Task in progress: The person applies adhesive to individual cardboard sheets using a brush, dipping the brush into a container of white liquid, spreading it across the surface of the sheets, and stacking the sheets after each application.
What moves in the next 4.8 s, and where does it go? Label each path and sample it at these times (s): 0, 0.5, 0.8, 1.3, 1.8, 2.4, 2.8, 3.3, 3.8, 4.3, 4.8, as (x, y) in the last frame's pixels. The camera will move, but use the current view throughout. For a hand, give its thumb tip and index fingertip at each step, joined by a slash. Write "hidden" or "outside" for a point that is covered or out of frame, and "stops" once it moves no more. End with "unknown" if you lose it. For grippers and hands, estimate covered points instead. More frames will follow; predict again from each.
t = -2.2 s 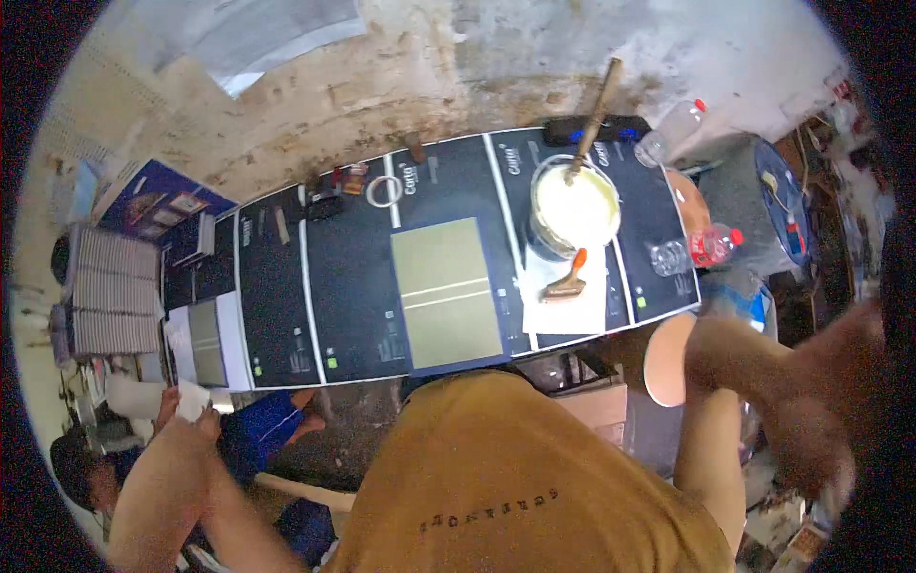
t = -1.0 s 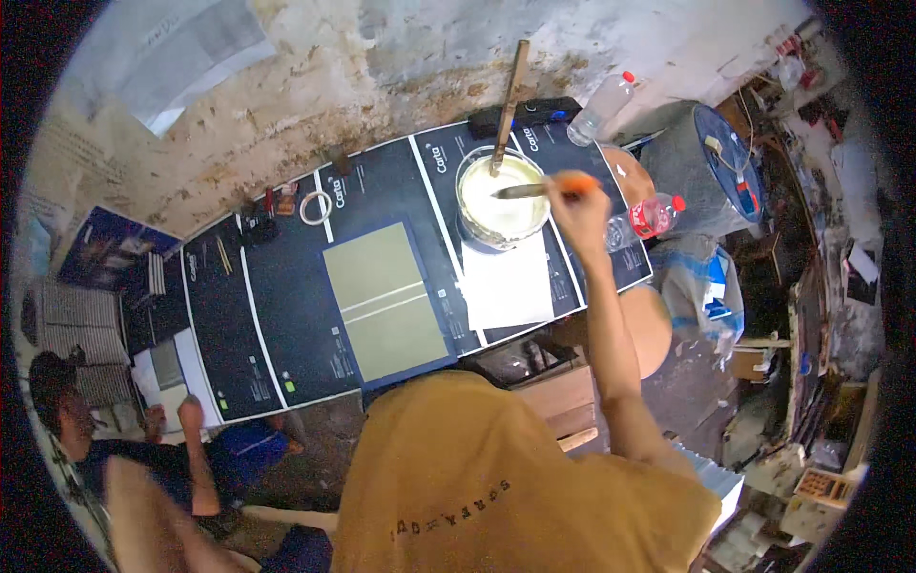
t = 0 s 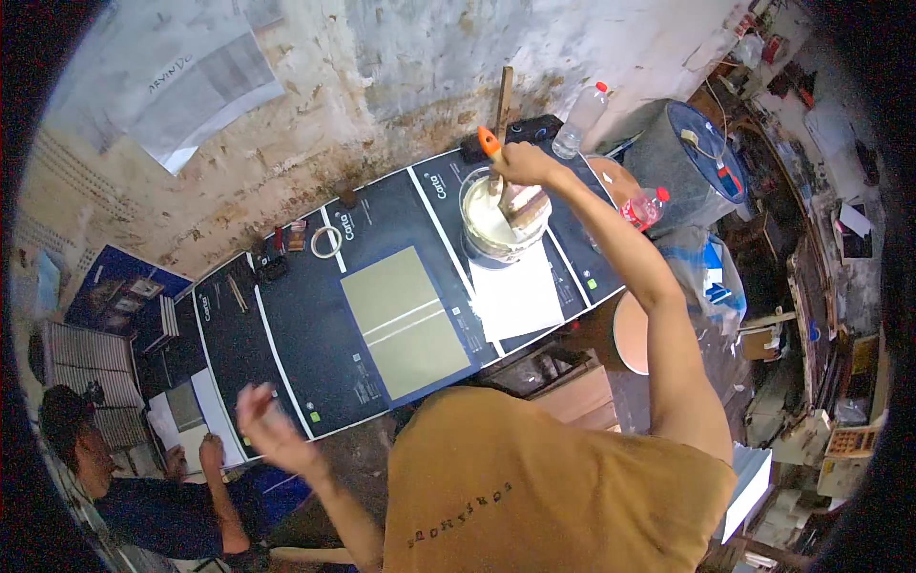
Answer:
wide brush with orange handle: (512, 180) (402, 260) (488, 277) (496, 313) (487, 341) (477, 319) (435, 258) (406, 209) (368, 282) (339, 228) (398, 265)
left hand: (282, 411)/(254, 389) (411, 395)/(385, 361) (414, 401)/(387, 361) stops
right hand: (494, 171)/(508, 170) (396, 260)/(403, 247) (484, 264)/(488, 269) (482, 305)/(497, 310) (467, 338)/(484, 346) (456, 318)/(471, 326) (421, 268)/(438, 263) (403, 221)/(409, 216) (359, 271)/(357, 262) (336, 243)/(346, 235) (395, 262)/(399, 252)

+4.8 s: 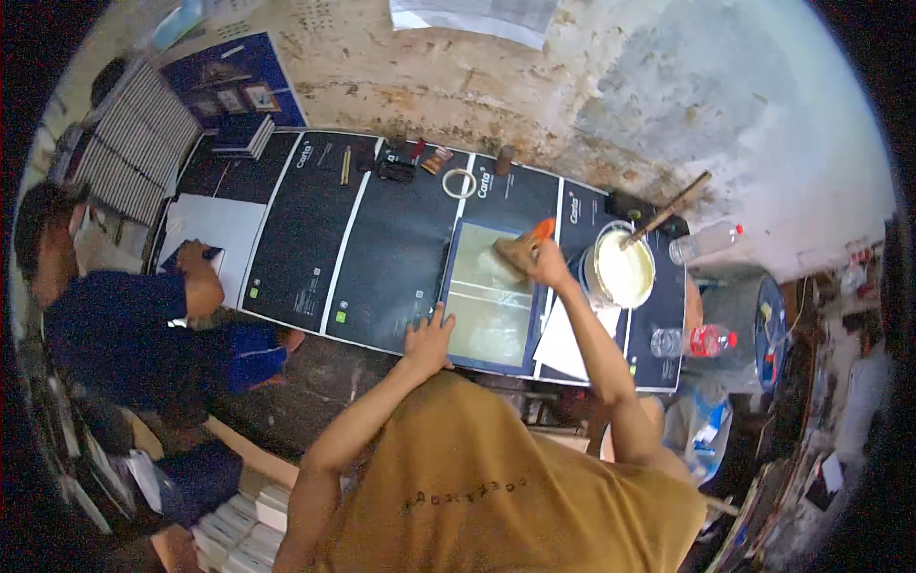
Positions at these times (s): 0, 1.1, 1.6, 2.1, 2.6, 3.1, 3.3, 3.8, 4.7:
wide brush with orange handle: (522, 248) (568, 373) (532, 362) (532, 289) (510, 219) (486, 255) (460, 291) (449, 278) (435, 364)
left hand: (445, 366)/(452, 317) (447, 366)/(452, 316) (448, 364)/(451, 315) (445, 364)/(449, 313) (441, 367)/(449, 317) (445, 258)/(441, 250) (503, 217)/(487, 226) (515, 226)/(484, 225) (507, 233)/(491, 223)
right hand: (522, 243)/(529, 238) (550, 355)/(551, 366) (541, 361)/(542, 369) (528, 284)/(535, 286) (503, 225)/(511, 220) (482, 268)/(485, 259) (466, 301)/(457, 289) (450, 291)/(447, 278) (448, 367)/(442, 351)

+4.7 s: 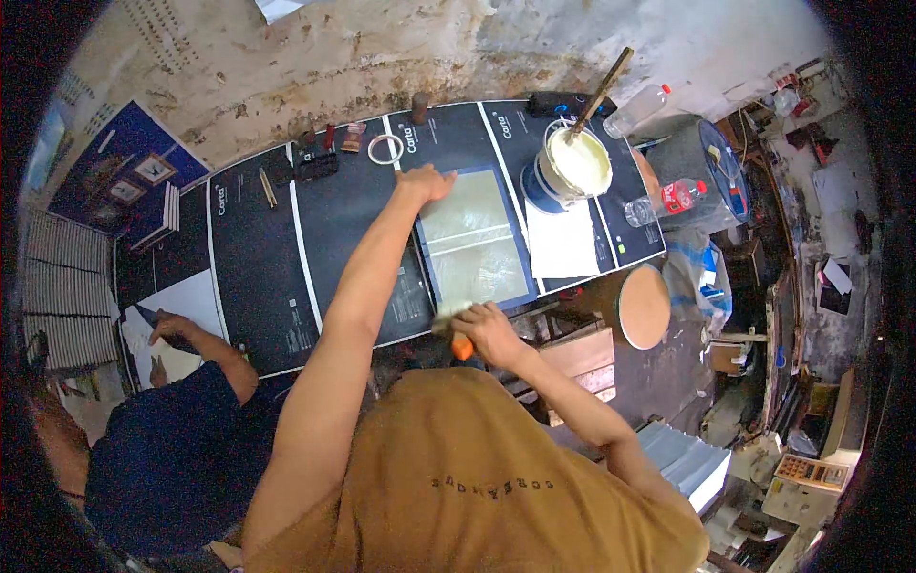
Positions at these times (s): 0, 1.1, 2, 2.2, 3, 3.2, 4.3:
wide brush with orange handle: (455, 329) (452, 349) (476, 295) (481, 300) (488, 256) (533, 309) (522, 202)
left hand: (453, 174)/(430, 172) (448, 180)/(429, 179) (449, 176)/(428, 175) (449, 176)/(424, 171) (445, 178)/(420, 175) (452, 185)/(424, 174) (467, 307)/(438, 274)
right hand: (468, 326)/(455, 313) (464, 347)/(449, 334) (484, 293)/(470, 283) (494, 299)/(481, 290) (503, 262)/(492, 260) (545, 305)/(539, 303) (508, 197)/(512, 199)

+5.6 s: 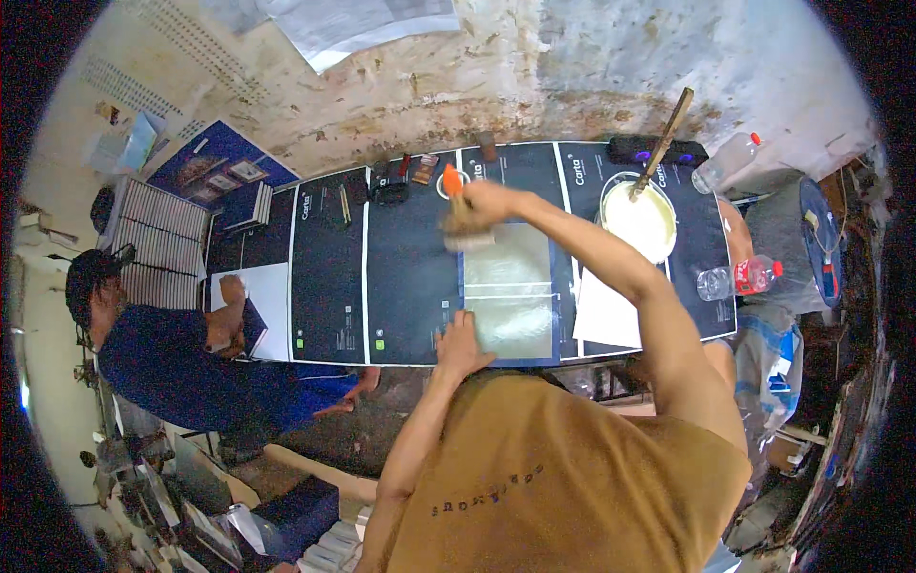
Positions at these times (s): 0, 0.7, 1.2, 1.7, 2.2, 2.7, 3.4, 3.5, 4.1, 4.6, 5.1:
wide brush with orange handle: (462, 215) (568, 256) (562, 262) (566, 261) (602, 286) (574, 340) (666, 406) (673, 385) (546, 187) (448, 211) (540, 284)
left hand: (491, 357)/(470, 316) (493, 352)/(474, 314) (496, 351)/(476, 313) (497, 352)/(477, 313) (496, 353)/(476, 312) (494, 353)/(476, 313) (465, 276)/(439, 253) (458, 277)/(432, 254) (496, 360)/(490, 334) (506, 359)/(490, 333) (508, 357)/(493, 335)
right hand: (453, 215)/(473, 210) (553, 269)/(559, 259) (543, 275)/(549, 265) (560, 280)/(576, 269) (580, 273)/(593, 283) (575, 335)/(583, 342) (677, 409)/(682, 401) (682, 392)/(687, 378) (528, 187)/(533, 183) (447, 209)/(456, 204) (545, 292)/(536, 289)

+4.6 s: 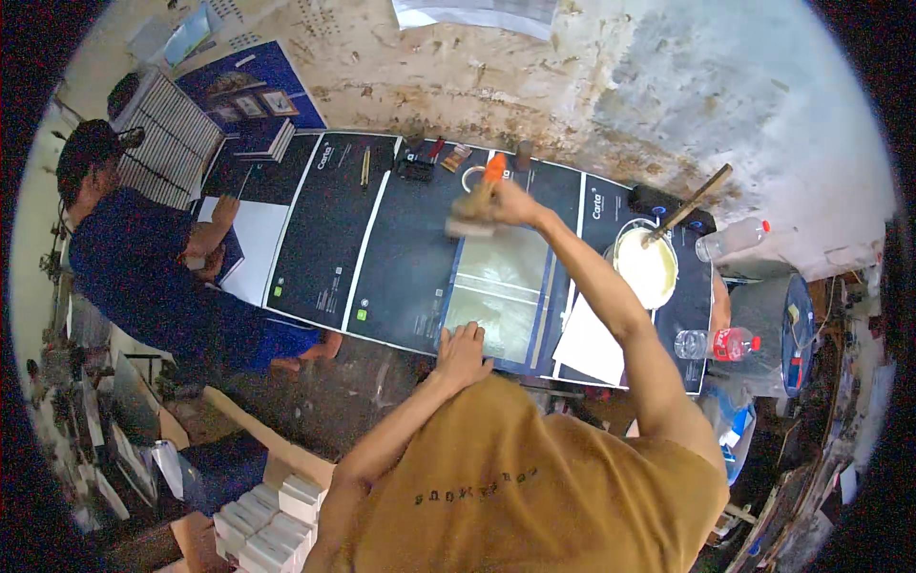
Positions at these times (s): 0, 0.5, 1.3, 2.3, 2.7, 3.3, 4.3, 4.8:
wide brush with orange handle: (477, 203) (542, 298) (622, 489) (591, 423) (610, 423) (699, 315) (657, 259) (675, 262)
blue-edged cardboard cover sheet: (497, 291) (502, 287) (500, 288) (473, 282) (374, 269) (355, 269) stops
left hand: (489, 361)/(480, 331) (491, 360)/(481, 334) (464, 283)/(452, 266) (438, 270)/(435, 273) (345, 259)/(341, 260) (330, 310)/(325, 309) (323, 370)/(320, 376) (347, 381)/(345, 382)
right hand: (478, 200)/(486, 199) (545, 307)/(537, 301) (628, 481)/(624, 480) (584, 428)/(590, 422) (614, 424)/(619, 419) (717, 343)/(710, 329) (665, 254)/(672, 258) (678, 250)/(682, 263)

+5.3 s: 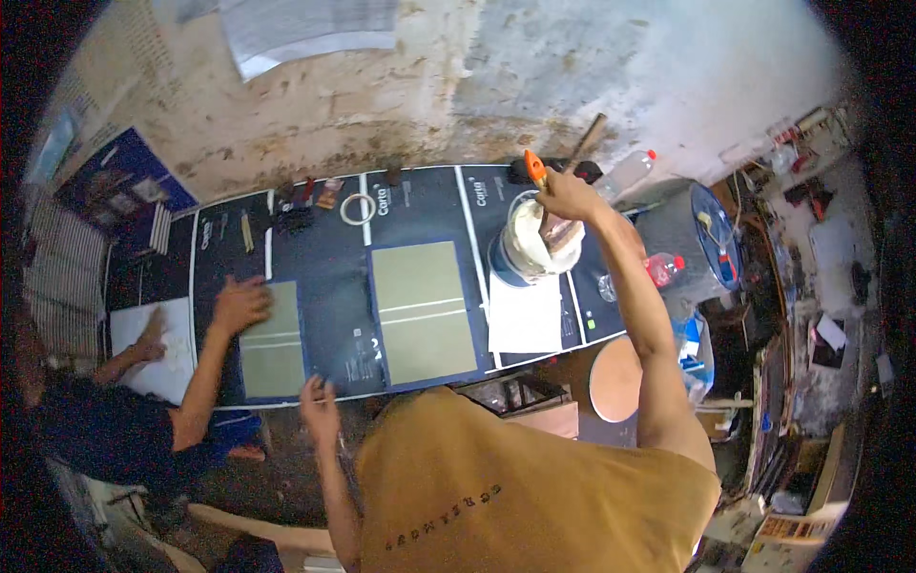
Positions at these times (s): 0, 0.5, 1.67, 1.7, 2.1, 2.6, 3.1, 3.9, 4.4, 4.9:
wide brush with orange handle: (551, 205) (469, 264) (533, 361) (526, 360) (533, 350) (514, 308) (478, 241) (374, 223) (393, 253) (477, 229)
left hand: (331, 387)/(319, 377) (407, 390)/(392, 334) stops
right hand: (535, 199)/(544, 182) (466, 263)/(472, 259) (504, 352)/(508, 361) (505, 350)/(508, 357) (516, 340)/(521, 347) (493, 299)/(498, 303) (463, 253)/(470, 246) (379, 236)/(381, 227) (388, 252)/(395, 245) (458, 235)/(462, 230)

